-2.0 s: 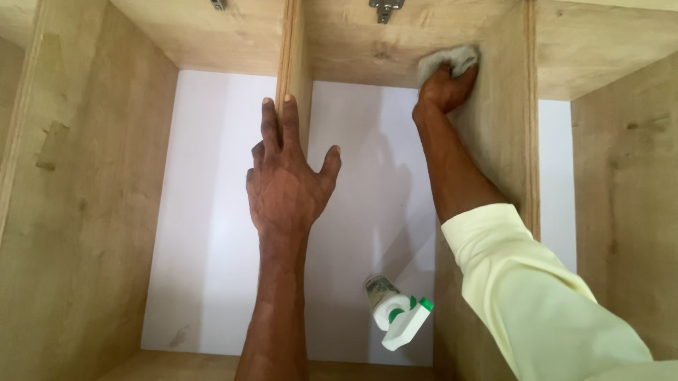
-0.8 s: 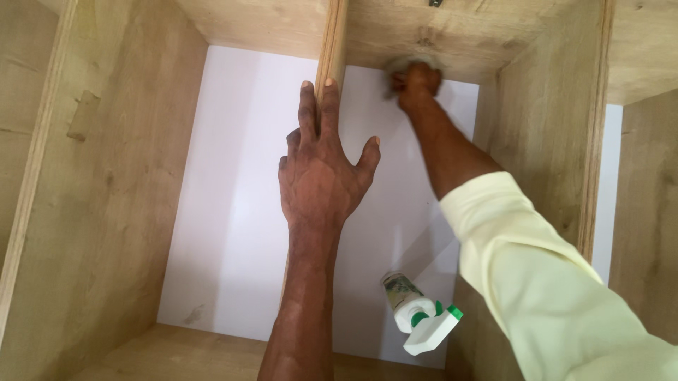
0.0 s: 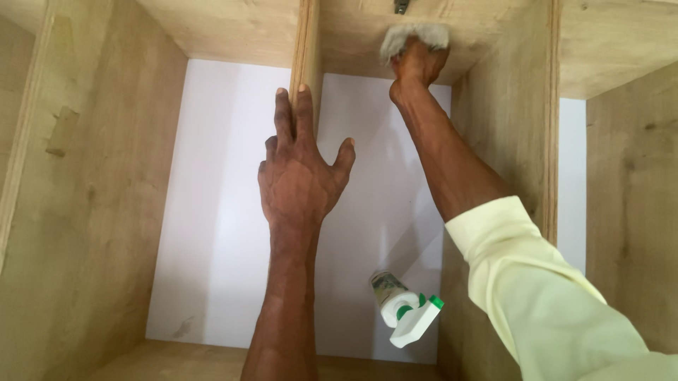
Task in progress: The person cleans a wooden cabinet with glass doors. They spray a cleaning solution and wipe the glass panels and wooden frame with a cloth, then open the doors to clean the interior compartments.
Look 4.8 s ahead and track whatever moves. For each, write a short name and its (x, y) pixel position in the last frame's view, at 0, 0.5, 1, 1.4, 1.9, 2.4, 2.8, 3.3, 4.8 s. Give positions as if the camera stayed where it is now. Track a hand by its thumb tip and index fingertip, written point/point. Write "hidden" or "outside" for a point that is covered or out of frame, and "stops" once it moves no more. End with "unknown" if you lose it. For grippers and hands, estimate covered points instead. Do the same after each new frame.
grey cleaning cloth: (413, 36) (424, 8) (448, 11) (499, 18) (449, 74) (486, 36) (442, 84) (499, 23) (421, 38)
right hand: (416, 27)/(426, 26) (416, 12)/outside outside (502, 20)/(496, 13) (454, 63)/(450, 64) (491, 26)/(488, 24) (447, 79)/(435, 80) (487, 25)/(508, 22) (400, 59)/(404, 43)

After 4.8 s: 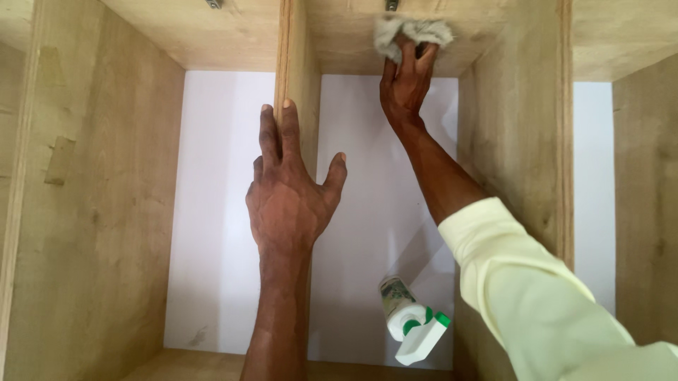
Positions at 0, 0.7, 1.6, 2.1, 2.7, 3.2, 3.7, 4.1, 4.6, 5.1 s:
grey cleaning cloth: (413, 33) (423, 45) (467, 47) (455, 68) (392, 76) (328, 29) (347, 31) (393, 65) (384, 45) (326, 45)
right hand: (393, 56)/(396, 38) (421, 62)/(431, 45) (459, 46)/(472, 34) (433, 69)/(446, 68) (363, 80)/(367, 75) (318, 40)/(322, 48) (366, 10)/(357, 8) (391, 68)/(389, 79) (396, 44)/(390, 33) (348, 35)/(354, 45)

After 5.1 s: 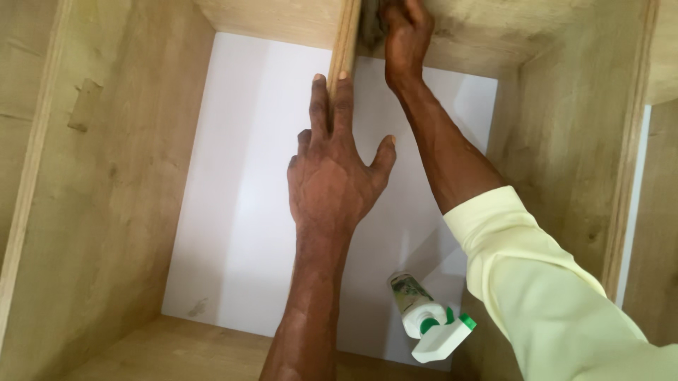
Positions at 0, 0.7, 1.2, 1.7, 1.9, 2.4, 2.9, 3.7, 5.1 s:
grey cleaning cloth: (371, 21) (411, 26) (374, 43) (499, 56) (551, 12) (455, 28) (368, 38) (415, 24) (367, 28)
right hand: (395, 13)/(400, 25) (429, 28)/(419, 19) (390, 44)/(381, 35) (489, 67)/(507, 56) (525, 21)/outside (469, 43)/(478, 27) (387, 50)/(378, 33) (457, 29)/(466, 8) (374, 29)/outside

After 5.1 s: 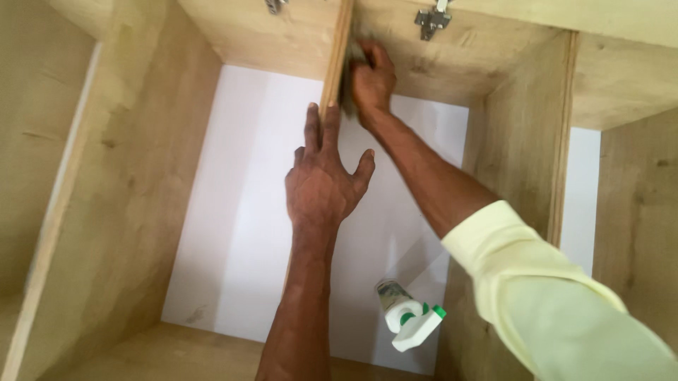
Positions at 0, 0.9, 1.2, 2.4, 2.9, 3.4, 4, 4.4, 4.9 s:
grey cleaning cloth: (353, 64) (497, 192) (495, 191) (497, 193) (498, 193) (498, 192) (494, 192) (493, 188) (493, 178)
white and green spray bottle: (406, 313) (406, 313) (416, 292) (410, 262) (401, 279) (400, 282) (412, 288) (411, 310) (410, 316)
left hand: (369, 153)/(328, 102) (406, 341)/(407, 276) (437, 308)/(433, 276) (449, 253)/(421, 248) (436, 273)/(405, 258) (434, 271)/(409, 274) (446, 298)/(414, 268) (416, 341)/(410, 296) (347, 209)/(307, 170)
right hand: (358, 64)/(359, 36) (519, 188)/(509, 182) (516, 190)/(507, 185) (518, 194)/(509, 190) (521, 192)/(508, 189) (520, 191)/(509, 187) (519, 190)/(508, 188) (515, 187)/(505, 184) (510, 159)/(494, 149)

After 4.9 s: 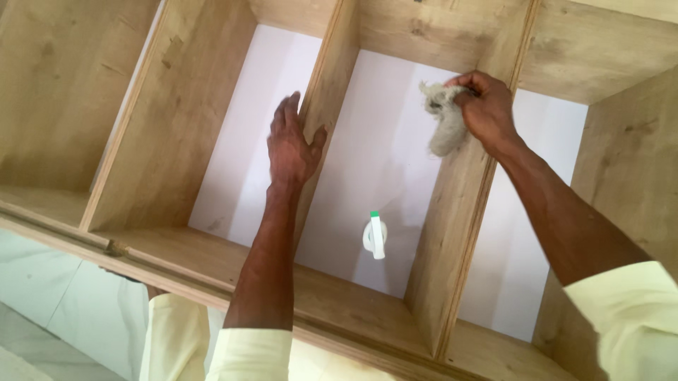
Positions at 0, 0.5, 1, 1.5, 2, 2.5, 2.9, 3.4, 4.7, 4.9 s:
grey cleaning cloth: (445, 114) (336, 85) (349, 47) (354, 36) outside (361, 57) outside (328, 67) (341, 130) (333, 158)
left hand: (323, 128)/(294, 91) (332, 124)/(298, 98) (327, 127)/(296, 100) (333, 127)/(298, 95) (329, 129)/(297, 98) (330, 131)/(295, 99) (328, 129)/(294, 96) (319, 106)/(296, 93) (315, 106)/(301, 94) (312, 109)/(299, 98)
right hand: (458, 98)/(446, 89) (333, 110)/(338, 67) (344, 71)/(355, 32) (352, 37)/(358, 9) outside (360, 70)/(365, 51) (358, 23)/outside (325, 87)/(331, 54) (328, 147)/(337, 130) (332, 138)/(335, 134)

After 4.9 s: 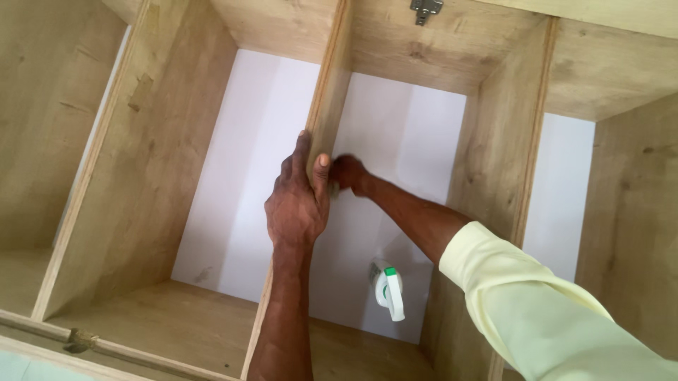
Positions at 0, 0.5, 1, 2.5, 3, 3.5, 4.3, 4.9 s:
grey cleaning cloth: (334, 186) (351, 114) (359, 64) (341, 157) (362, 59) hidden hidden (368, 65)
left hand: (323, 155)/(302, 134) (332, 158)/(305, 137) (337, 158)/(305, 131) (335, 163)/(301, 136) (354, 167)/(309, 136) (341, 168)/(299, 138) (351, 167)/(305, 135) (349, 162)/(302, 129)
right hand: (332, 165)/(334, 158) (326, 127)/(337, 104) (345, 83)/(351, 60) (309, 173)/(311, 151) (363, 58)/(363, 45) (327, 196)/(327, 185) (372, 21)/(372, 21) (352, 82)/(357, 68)

